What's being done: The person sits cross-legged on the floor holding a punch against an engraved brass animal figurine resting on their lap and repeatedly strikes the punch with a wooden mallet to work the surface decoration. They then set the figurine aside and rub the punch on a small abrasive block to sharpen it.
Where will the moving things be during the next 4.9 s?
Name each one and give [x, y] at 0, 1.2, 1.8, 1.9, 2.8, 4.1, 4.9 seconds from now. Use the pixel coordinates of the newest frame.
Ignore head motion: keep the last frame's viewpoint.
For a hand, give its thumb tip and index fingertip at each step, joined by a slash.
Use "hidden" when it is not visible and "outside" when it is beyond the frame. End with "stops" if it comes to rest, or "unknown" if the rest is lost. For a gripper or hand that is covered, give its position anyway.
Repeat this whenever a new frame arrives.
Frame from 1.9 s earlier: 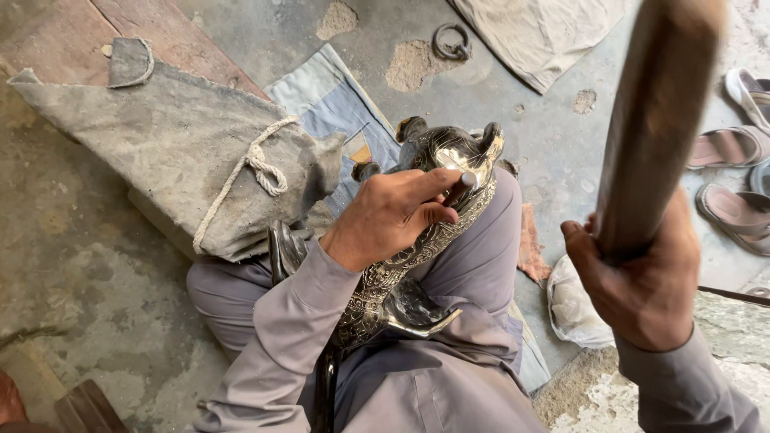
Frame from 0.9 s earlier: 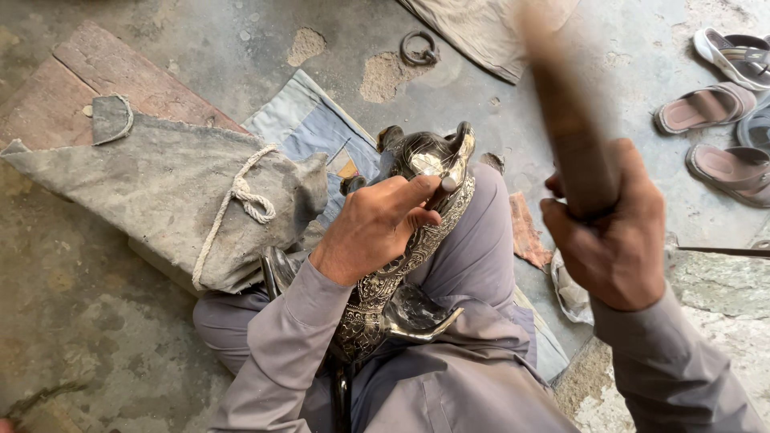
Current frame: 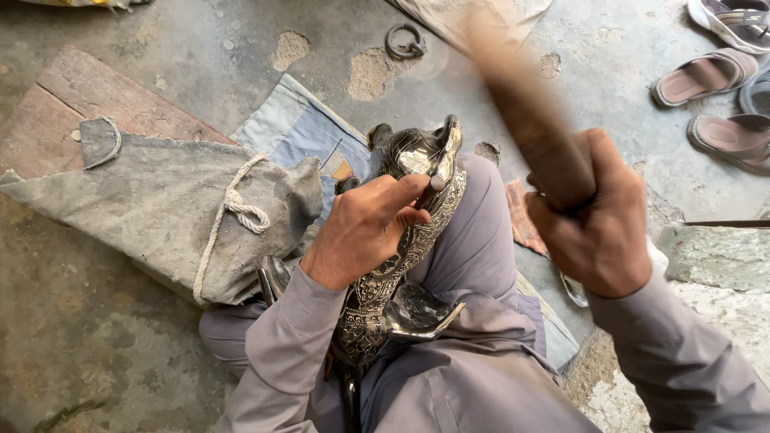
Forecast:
wooden mallet: [532, 120] [512, 113] [469, 158] [474, 111] [477, 107] [515, 109] [458, 149]
metal punch: [430, 191] [405, 190] [405, 196] [405, 190] [407, 192] [390, 191] [400, 195]
left hand: [410, 209]/[434, 178] [415, 209]/[406, 176] [419, 215]/[408, 175] [414, 206]/[407, 176] [404, 208]/[409, 177] [410, 210]/[392, 184] [414, 213]/[399, 174]
right hand: [554, 191]/[557, 154] [547, 189]/[571, 136] [525, 159]/[526, 137] [525, 165]/[527, 138] [535, 164]/[538, 138] [551, 177]/[570, 140] [520, 147]/[515, 125]

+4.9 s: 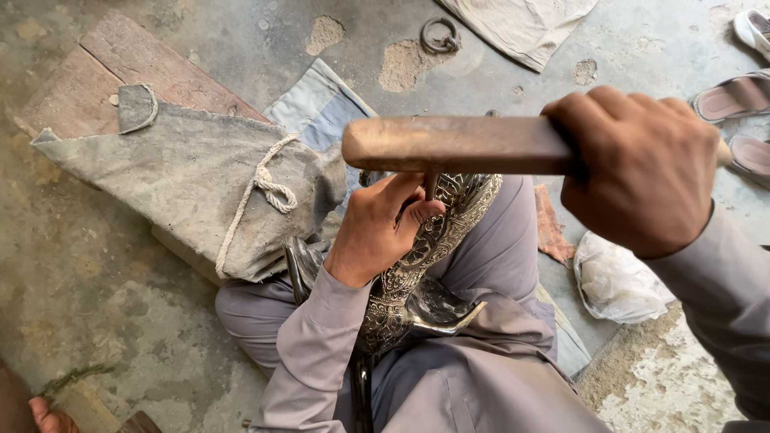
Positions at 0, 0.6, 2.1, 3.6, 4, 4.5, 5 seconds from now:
wooden mallet: [493, 146] [540, 86] [530, 106] [486, 150] [477, 96] [488, 110] [570, 204]
metal punch: [431, 186] [429, 179] [412, 181] [410, 190] [409, 185] [403, 195] [400, 193]
left hand: [442, 207]/[432, 165] [442, 202]/[431, 167] [431, 205]/[415, 174] [430, 208]/[411, 189] [427, 209]/[411, 188] [423, 213]/[406, 198] [420, 211]/[410, 181]
right hand: [559, 149]/[556, 125] [547, 157]/[556, 126] [585, 162]/[597, 127] [554, 151]/[549, 125] [546, 143]/[546, 127] [556, 170]/[569, 153] [554, 257]/[582, 226]

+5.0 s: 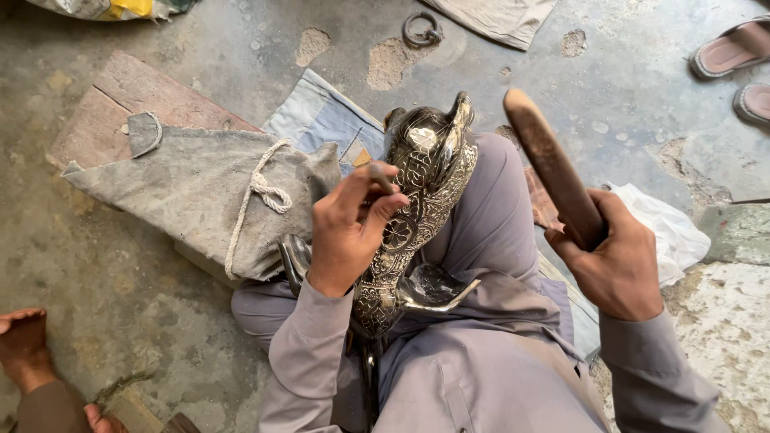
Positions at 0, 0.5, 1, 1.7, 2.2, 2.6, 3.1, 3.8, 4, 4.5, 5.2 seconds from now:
wooden mallet: [559, 174] [534, 199] [541, 211] [548, 217] [578, 210] [588, 212] [540, 222] [552, 205] [537, 194] [646, 144] [636, 153]
metal punch: [383, 182] [440, 205] [443, 205] [441, 202] [445, 202] [449, 202] [444, 206] [425, 188] [429, 194] [437, 193] [439, 189]
left hand: [404, 196]/[391, 169] [429, 217]/[441, 198] [422, 214]/[442, 196] [426, 216]/[440, 197] [424, 211]/[443, 194] [430, 213]/[449, 196] [421, 213]/[447, 196] [410, 194]/[432, 172] [411, 204]/[436, 181] [424, 206]/[437, 185] [429, 203]/[437, 181]
right hand: [549, 229]/[575, 195] [545, 211]/[546, 172] [558, 224]/[562, 198] [566, 231]/[571, 202] [567, 229]/[583, 205] [569, 233]/[582, 204] [567, 233]/[574, 204] [559, 229]/[569, 202] [555, 218]/[561, 192] [554, 196]/[566, 168] [562, 194]/[577, 166]

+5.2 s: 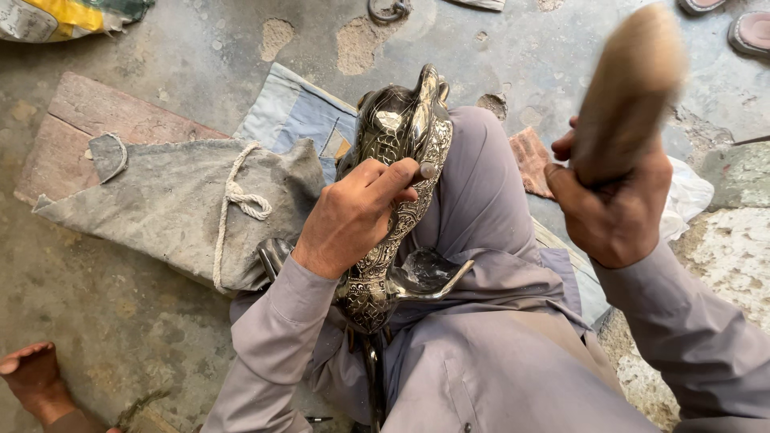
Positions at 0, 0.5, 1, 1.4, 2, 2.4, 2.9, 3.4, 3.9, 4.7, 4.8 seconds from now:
wooden mallet: [623, 108] [561, 136] [535, 163] [541, 168] [551, 153] [539, 134] [642, 92] [610, 109] [549, 153] [563, 155] [569, 136]
metal punch: [420, 173] [425, 173] [424, 175] [423, 177] [400, 171] [413, 169] [418, 172] [422, 166] [415, 170] [400, 164] [337, 157]
left hand: [411, 189]/[416, 166] [413, 188]/[419, 168] [411, 187]/[422, 163] [403, 187]/[420, 167] [395, 180]/[405, 158] [405, 184]/[413, 156] [402, 184]/[417, 159] [408, 182]/[421, 158] [407, 178]/[417, 156] [393, 178]/[398, 151] [368, 164]/[356, 146]
right hand: [549, 162]/[561, 130] [553, 164]/[563, 134] [557, 170]/[555, 150] [566, 171]/[561, 149] [564, 174]/[572, 147] [561, 128]/[557, 114] [550, 147]/[563, 118] [555, 152]/[561, 126] [568, 158]/[567, 133] [586, 171]/[586, 144] [583, 179]/[601, 150]

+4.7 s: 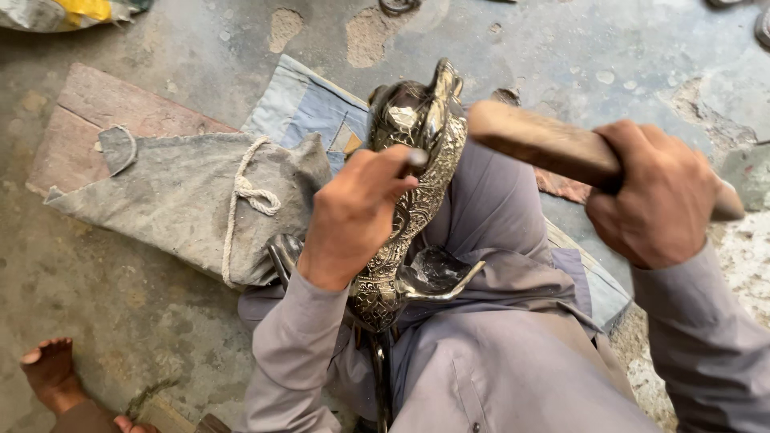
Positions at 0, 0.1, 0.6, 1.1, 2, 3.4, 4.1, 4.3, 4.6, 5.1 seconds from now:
wooden mallet: [577, 154] [585, 135] [638, 121] outside [487, 28] [492, 112] [455, 117] [471, 121] [463, 62] [485, 139]
metal punch: [411, 162] [348, 155] [371, 119] [392, 118] [418, 119] [409, 171] [409, 172] [408, 176] [410, 169] [408, 183]
engraved brass animal figurine: [397, 216] [395, 216] [394, 215] [400, 220] [412, 211] [411, 217] stops
left hand: [403, 176]/[410, 149] [378, 162]/[367, 143] [396, 138]/[382, 111] [422, 137]/[398, 117] [438, 138]/[412, 117] [423, 168]/[416, 155] [412, 179]/[406, 144] [412, 182]/[409, 156] [413, 186]/[413, 157] [413, 189]/[414, 168]
right hand: [601, 171]/[602, 144] [598, 179]/[617, 149] [600, 174]/[616, 132] [531, 70]/outside [538, 14]/outside [547, 98]/[526, 59] [529, 109]/[524, 75] [521, 102]/[533, 83] [516, 122]/[523, 92] [534, 122]/[528, 98]

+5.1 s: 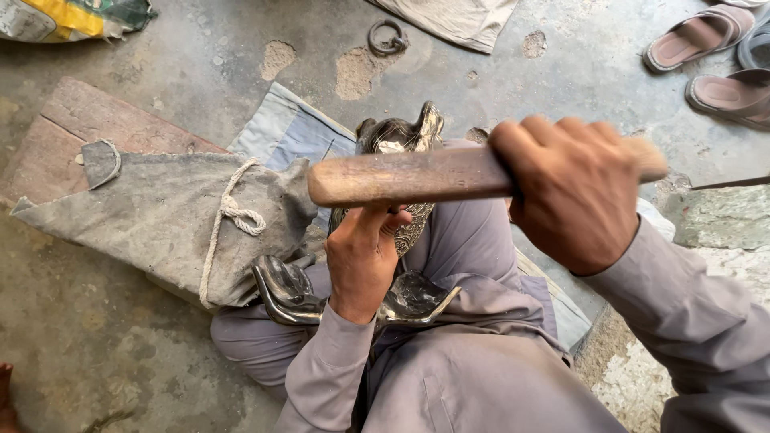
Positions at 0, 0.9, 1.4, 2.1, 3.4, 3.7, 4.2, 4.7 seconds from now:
wooden mallet: [463, 173] [456, 173] [452, 180] [464, 193] [507, 184] [538, 176] [585, 149] [566, 160]
metal punch: [392, 209] [395, 211] [383, 211] hidden [419, 223] [342, 168] [418, 144] [454, 173]
left hand: [396, 215]/[398, 196] [385, 225]/[400, 187] [381, 222]/[382, 180] [386, 228]/[399, 207] [397, 236]/[417, 212] [368, 179]/[351, 164] [427, 172]/[415, 134] [443, 175]/[463, 162]
right hand: [507, 161]/[502, 140] [515, 184]/[517, 154] [504, 198]/[513, 164] [505, 197]/[504, 177] [501, 224]/[515, 200] [512, 245]/[532, 213] [559, 243]/[589, 177] [557, 212]/[586, 161]

